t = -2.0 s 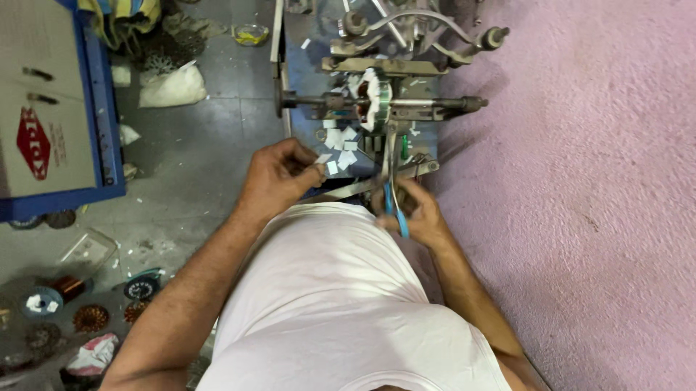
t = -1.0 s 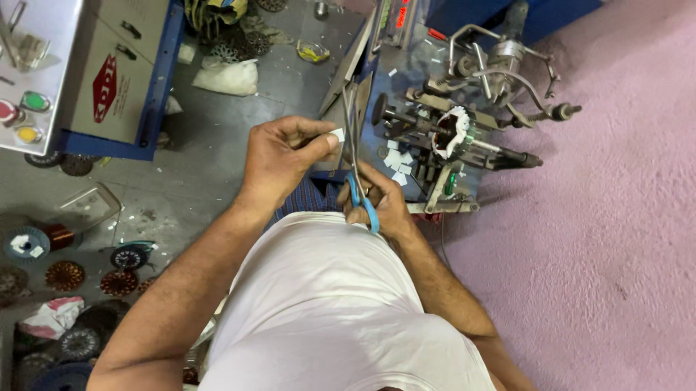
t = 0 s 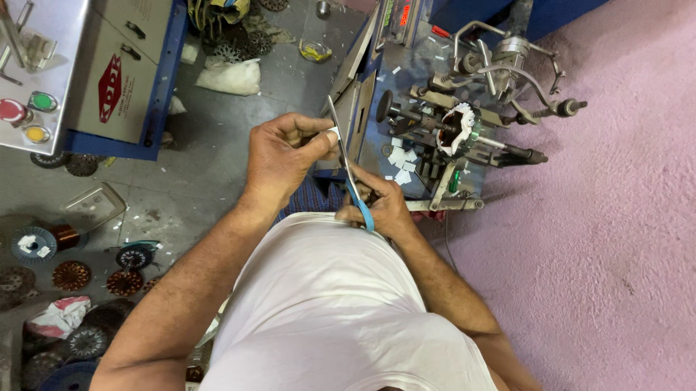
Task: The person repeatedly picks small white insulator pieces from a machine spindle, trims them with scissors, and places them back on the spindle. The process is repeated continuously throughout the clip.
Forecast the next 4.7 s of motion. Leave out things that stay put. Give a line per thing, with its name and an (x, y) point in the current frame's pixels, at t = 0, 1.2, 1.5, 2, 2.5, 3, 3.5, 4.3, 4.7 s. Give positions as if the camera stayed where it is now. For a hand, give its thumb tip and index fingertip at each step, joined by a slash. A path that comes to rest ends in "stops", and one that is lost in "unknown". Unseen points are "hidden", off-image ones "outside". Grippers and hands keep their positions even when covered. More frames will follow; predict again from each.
blue-handled scissors: (349, 172) (501, 200) (560, 188) stops
green motor stator on spindle: (459, 130) (459, 130) (459, 130) (459, 130) (457, 150) (456, 150) (454, 149) stops
small white insulator piece: (333, 133) (439, 186) (453, 199) (459, 193) (473, 160) (475, 156) hidden hidden hidden
left hand: (332, 135)/(331, 126) (436, 188)/(435, 183) (452, 197)/(451, 194) (452, 187)/(451, 184) (457, 180)/(479, 124) (462, 179)/(471, 122) stops
right hand: (337, 218)/(346, 160) (447, 214)/(459, 190) (457, 205)/(458, 197) (462, 205)/(470, 187) (476, 168)/(483, 159) (477, 160)/(483, 153) (477, 160)/(479, 151) stops

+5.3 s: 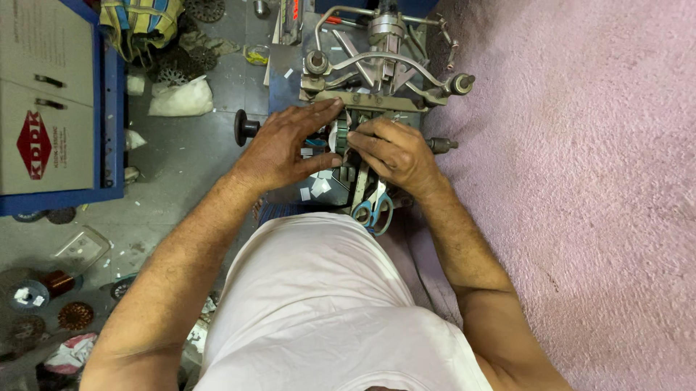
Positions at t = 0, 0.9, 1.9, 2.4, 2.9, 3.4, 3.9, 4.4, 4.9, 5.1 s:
blue-handled scissors: (380, 191) (380, 191) (337, 238) (258, 237) (262, 230) (288, 225) (393, 211) (389, 196) stops
small white insulator piece: hidden (357, 160) (290, 188) (252, 186) (252, 186) (262, 189) (319, 191) (345, 194) (361, 156) (355, 144)
left hand: (342, 169)/(338, 107) (350, 162)/(353, 158) (284, 192)/(287, 182) (248, 189)/(250, 178) (245, 190)/(247, 180) (256, 193)/(259, 181) (310, 192)/(313, 184) (338, 192)/(337, 187) (340, 160)/(336, 151) (339, 151)/(335, 141)
right hand: (356, 150)/(352, 137) (358, 181)/(370, 165) (339, 276)/(350, 225) (274, 278)/(282, 210) (272, 275)/(282, 212) (295, 274)/(301, 217) (378, 227)/(394, 193) (356, 216)/(363, 185) (366, 164)/(371, 153) (361, 151)/(364, 141)

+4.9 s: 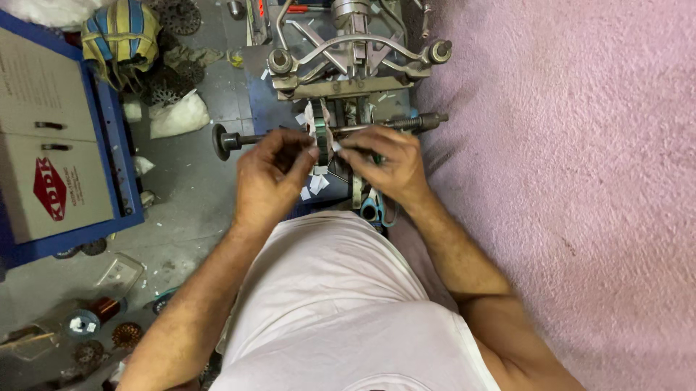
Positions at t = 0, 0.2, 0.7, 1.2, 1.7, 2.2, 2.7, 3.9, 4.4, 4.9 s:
blue-handled scissors: (374, 199) (374, 199) (374, 199) (374, 199) (374, 199) (374, 199) (374, 199) (373, 185) (376, 176) (383, 200)
small white insulator piece: (336, 146) (328, 134) (324, 133) (328, 131) hidden hidden hidden hidden hidden hidden
small white insulator piece: hidden hidden hidden hidden hidden hidden hidden (303, 203) (302, 199) (277, 197)
left hand: (314, 153)/(309, 144) (312, 143)/(307, 134) (312, 141)/(308, 130) (308, 136)/(309, 127) (310, 137)/(310, 128) (309, 139)/(308, 131) (317, 151)/(310, 137) (296, 199)/(293, 187) (298, 203)/(304, 190) (276, 198)/(267, 192)
right hand: (343, 153)/(346, 140) (336, 141)/(337, 129) (333, 144)/(330, 130) (339, 136)/(338, 124) (333, 140)/(333, 128) (332, 143)/(329, 132) (330, 149)/(326, 133) (377, 206)/(383, 192) (376, 213)/(388, 177) (385, 229)/(392, 190)

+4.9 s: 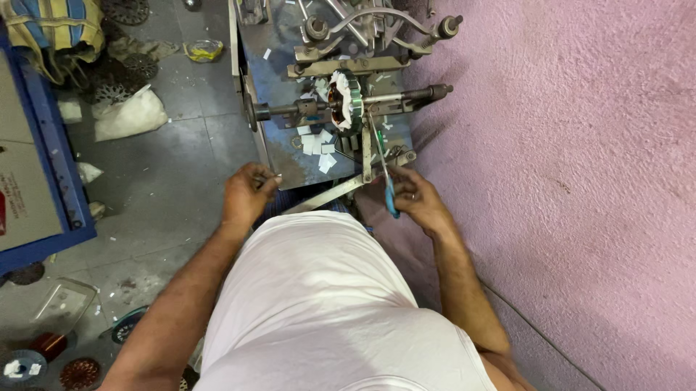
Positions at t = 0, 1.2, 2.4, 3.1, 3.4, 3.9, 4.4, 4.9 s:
blue-handled scissors: (385, 172) (218, 189) (215, 191) (378, 163) (374, 148) (383, 144) stops
green motor stator on spindle: (346, 101) (346, 101) (346, 101) (346, 101) (346, 101) (346, 101) (346, 101) (333, 109)
small white insulator piece: (278, 177) (167, 166) (158, 167) (286, 160) (315, 157) (352, 167) (357, 151) (351, 113)
left hand: (277, 179)/(267, 173) (172, 169)/(167, 155) (164, 170)/(160, 158) (280, 164)/(279, 156) (311, 160)/(310, 155) (350, 166)/(348, 162) (347, 151)/(345, 149) (345, 138)/(345, 78)
right hand: (388, 201)/(390, 164) (237, 242)/(222, 173) (228, 240)/(214, 174) (361, 190)/(381, 151) (361, 177)/(365, 152) (359, 166)/(358, 162) (361, 162)/(360, 140) (355, 121)/(357, 110)

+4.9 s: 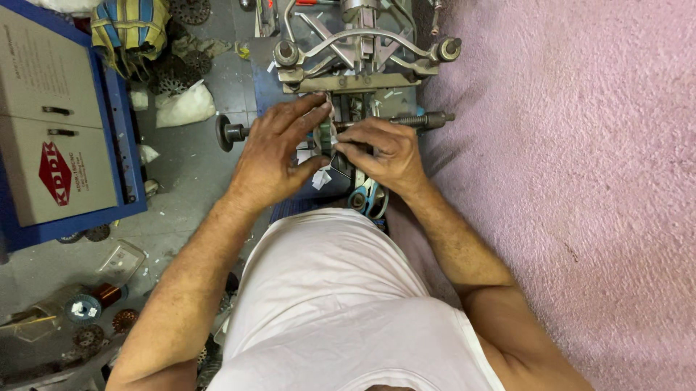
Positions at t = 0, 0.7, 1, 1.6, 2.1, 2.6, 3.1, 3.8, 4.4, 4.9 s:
blue-handled scissors: (373, 181) (373, 181) (373, 181) (373, 181) (373, 181) (373, 181) (376, 170) (382, 195) (314, 233) (211, 234)
small white insulator piece: hidden hidden hidden hidden hidden hidden hidden (305, 180) (265, 201) (197, 197)
left hand: (328, 165)/(328, 103) (327, 164)/(319, 97) (310, 131)/(309, 97) (306, 133)/(306, 105) (330, 160)/(313, 143) (324, 160)/(306, 143) (318, 191)/(323, 174) (301, 186)/(304, 177) (260, 208)/(262, 195) (191, 200)/(191, 190)
right hand: (340, 148)/(343, 136) (335, 137)/(336, 120) (344, 136)/(342, 125) (334, 146)/(331, 132) (338, 148)/(336, 132) (344, 157)/(345, 139) (364, 201)/(375, 180) (387, 213)/(392, 189) (322, 276)/(327, 219) (241, 275)/(236, 208)

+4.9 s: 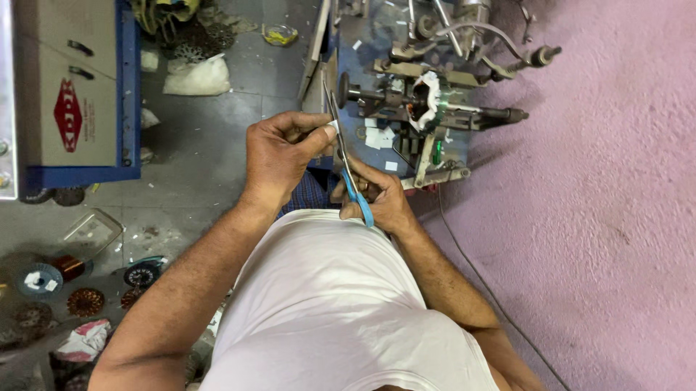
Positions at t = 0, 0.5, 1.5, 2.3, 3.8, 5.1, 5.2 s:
blue-handled scissors: (345, 163) (302, 147) (450, 155) (491, 135) stops
small white insulator piece: (333, 127) (281, 110) (405, 152) (431, 160) hidden hidden hidden
left hand: (329, 129)/(328, 121) (279, 114)/(276, 104) (401, 153)/(400, 150) (429, 160)/(427, 158) (426, 120)/(422, 61) (426, 93)/(429, 76) (425, 94)/(426, 79)
right hand: (342, 218)/(343, 154) (305, 202)/(305, 140) (430, 196)/(446, 153) (437, 163)/(436, 158) (432, 100)/(438, 91) (437, 105)/(441, 92) (439, 105)/(442, 93)

